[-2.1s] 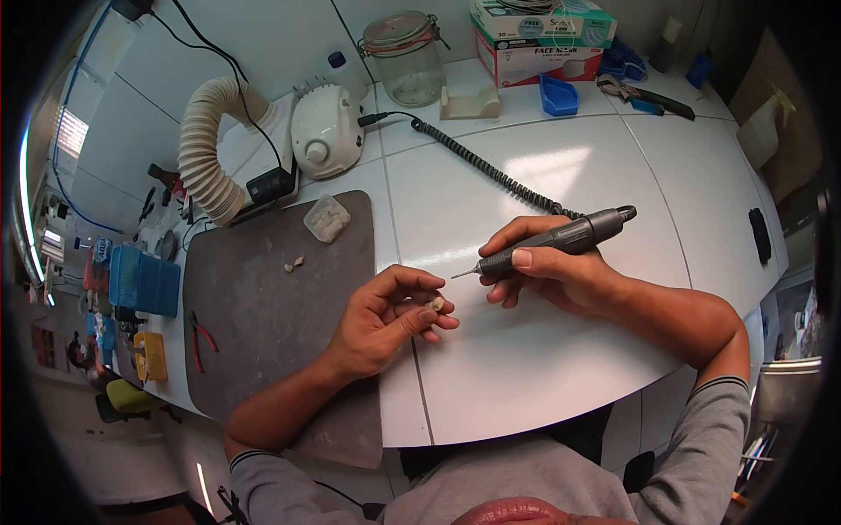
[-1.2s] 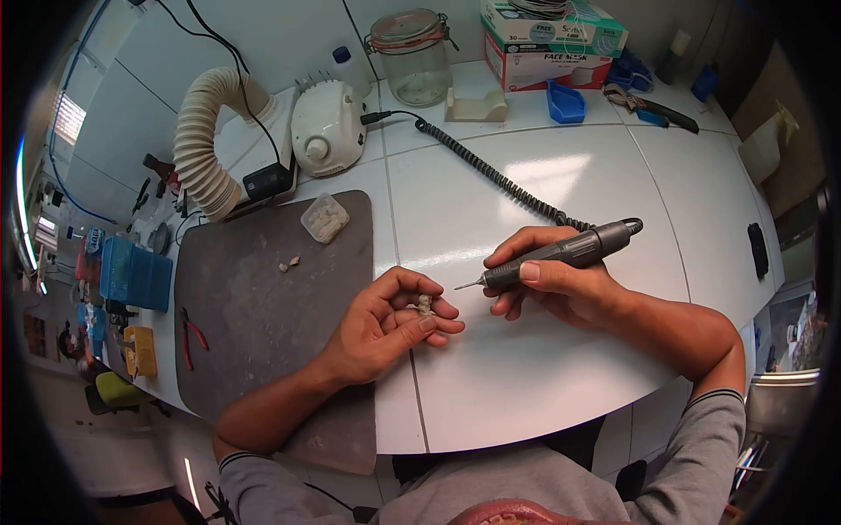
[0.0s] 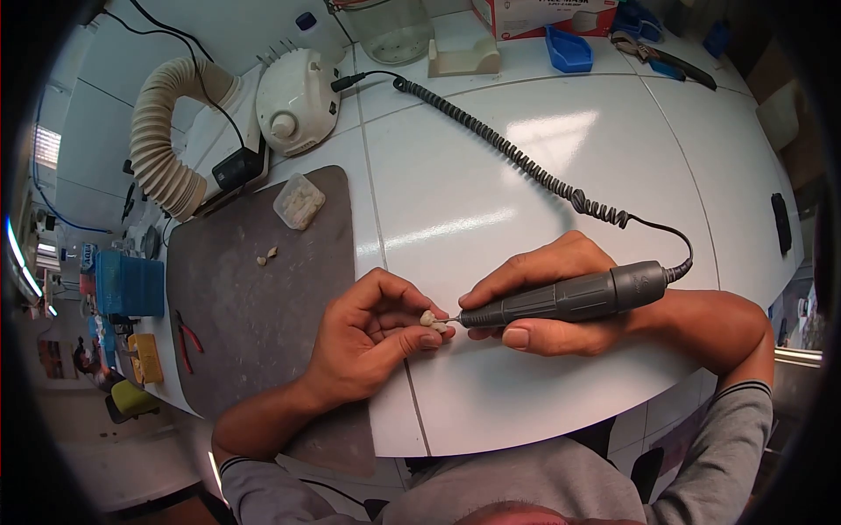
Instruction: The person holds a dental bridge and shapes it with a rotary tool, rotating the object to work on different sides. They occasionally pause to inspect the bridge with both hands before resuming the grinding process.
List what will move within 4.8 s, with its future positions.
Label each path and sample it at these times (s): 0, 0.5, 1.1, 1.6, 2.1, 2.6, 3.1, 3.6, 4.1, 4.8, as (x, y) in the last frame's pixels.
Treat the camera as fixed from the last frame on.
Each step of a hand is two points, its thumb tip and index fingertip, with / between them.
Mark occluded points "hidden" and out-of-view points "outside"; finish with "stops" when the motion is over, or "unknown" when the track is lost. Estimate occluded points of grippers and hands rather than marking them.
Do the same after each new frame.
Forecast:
small ivory dental bridge: (431, 322) (433, 322) (437, 326) (441, 329) (433, 323) (435, 325) (436, 331) (435, 335) stops
dark gray corded rotary handpiece: (565, 298) (563, 299) (561, 305) (560, 306) (566, 305) (555, 324) (555, 323) (556, 330) stops
left hand: (428, 332)/(423, 307) (428, 333)/(422, 310) (429, 335)/(432, 310) (430, 337)/(434, 313) (427, 333)/(432, 311) (431, 339)/(433, 315) (440, 346)/(434, 324) (444, 347)/(428, 333) stops
right hand: (511, 340)/(473, 303) (507, 340)/(472, 304) (504, 344)/(468, 310) (505, 344)/(467, 314) (510, 343)/(473, 302) (496, 357)/(460, 314) (497, 356)/(462, 317) (499, 360)/(466, 323) stops

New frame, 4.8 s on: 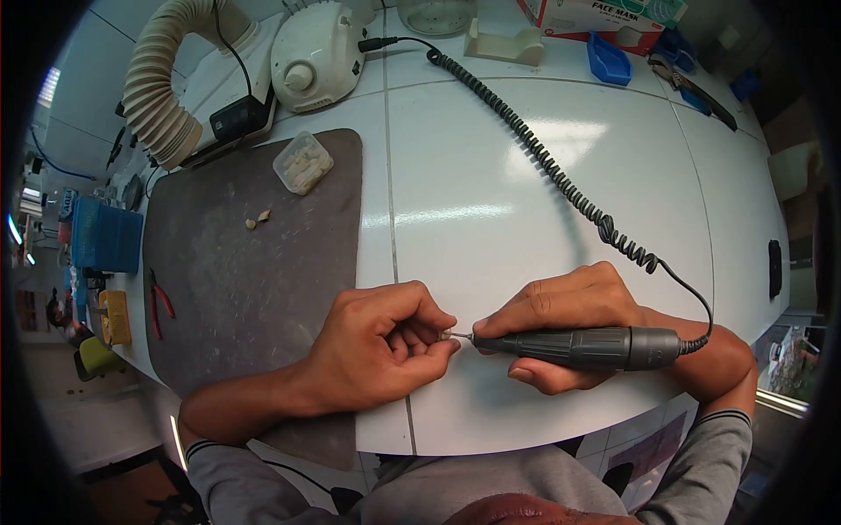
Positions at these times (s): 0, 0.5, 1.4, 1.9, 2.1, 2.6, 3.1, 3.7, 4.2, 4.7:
small ivory dental bridge: (447, 336) (447, 335) (447, 335) (446, 335) (445, 335) (448, 336) (446, 336) (447, 335) (437, 301) (444, 311)
dark gray corded rotary handpiece: (578, 346) (579, 346) (580, 347) (581, 339) (580, 343) (579, 346) (580, 341) (579, 348) (602, 292) (586, 322)
left hand: (449, 349)/(438, 334) (450, 348)/(438, 334) (449, 347)/(443, 330) (448, 347)/(442, 330) (448, 347)/(442, 330) (449, 350)/(441, 331) (449, 349)/(440, 330) (450, 349)/(442, 330) (435, 320)/(446, 292) (447, 334)/(456, 290)
right hand: (516, 369)/(488, 328) (517, 368)/(488, 331) (517, 366)/(490, 332) (516, 365)/(489, 328) (516, 367)/(489, 330) (515, 366)/(488, 325) (515, 368)/(487, 328) (517, 370)/(488, 331) (552, 315)/(508, 278) (530, 352)/(492, 305)

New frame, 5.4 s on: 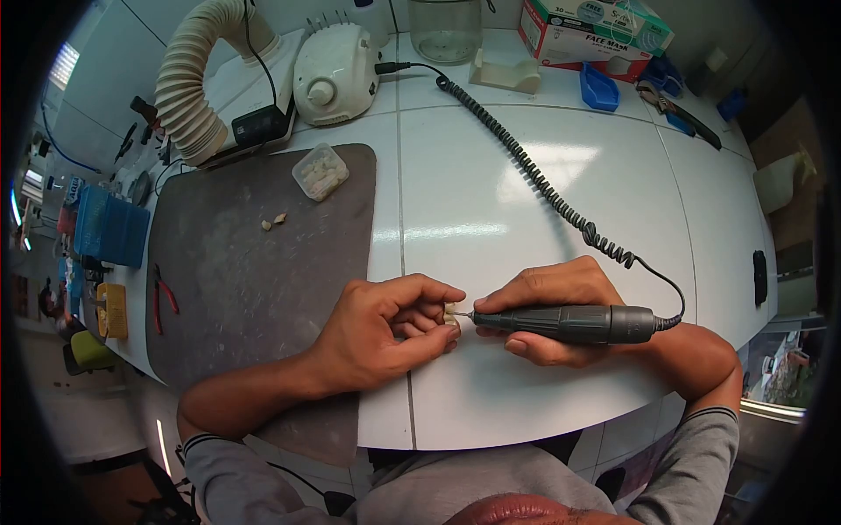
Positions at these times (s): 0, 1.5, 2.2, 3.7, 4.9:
right hand: (512, 344)/(485, 307) (510, 345)/(486, 316) (514, 352)/(488, 325) (514, 345)/(490, 317) (513, 345)/(489, 317)

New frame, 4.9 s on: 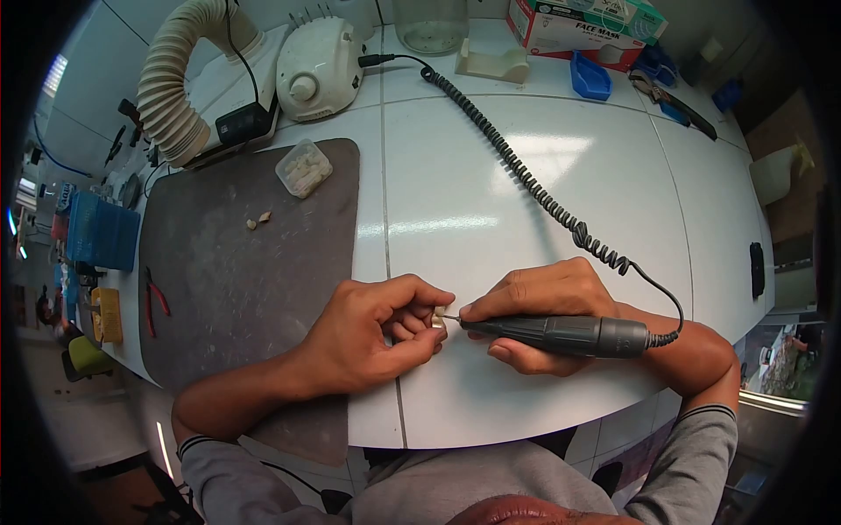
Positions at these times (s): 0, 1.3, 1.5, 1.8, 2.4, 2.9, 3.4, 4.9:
small ivory dental bridge: (439, 318) (417, 282) (417, 284) (419, 289) (419, 289) (421, 286) (420, 288) (436, 319)
dark gray corded rotary handpiece: (556, 333) (598, 217) (596, 218) (595, 220) (592, 227) (591, 232) (590, 237) (564, 302)
left hand: (429, 333)/(442, 302) (417, 297)/(434, 269) (414, 296)/(433, 269) (415, 303)/(437, 271) (418, 306)/(436, 271) (423, 308)/(433, 264) (420, 307)/(426, 266) (430, 340)/(428, 305)
right hand: (500, 344)/(475, 315) (585, 209)/(523, 214) (585, 211)/(520, 214) (585, 214)/(522, 217) (578, 227)/(516, 227) (578, 232)/(513, 232) (573, 246)/(514, 238) (512, 335)/(478, 301)

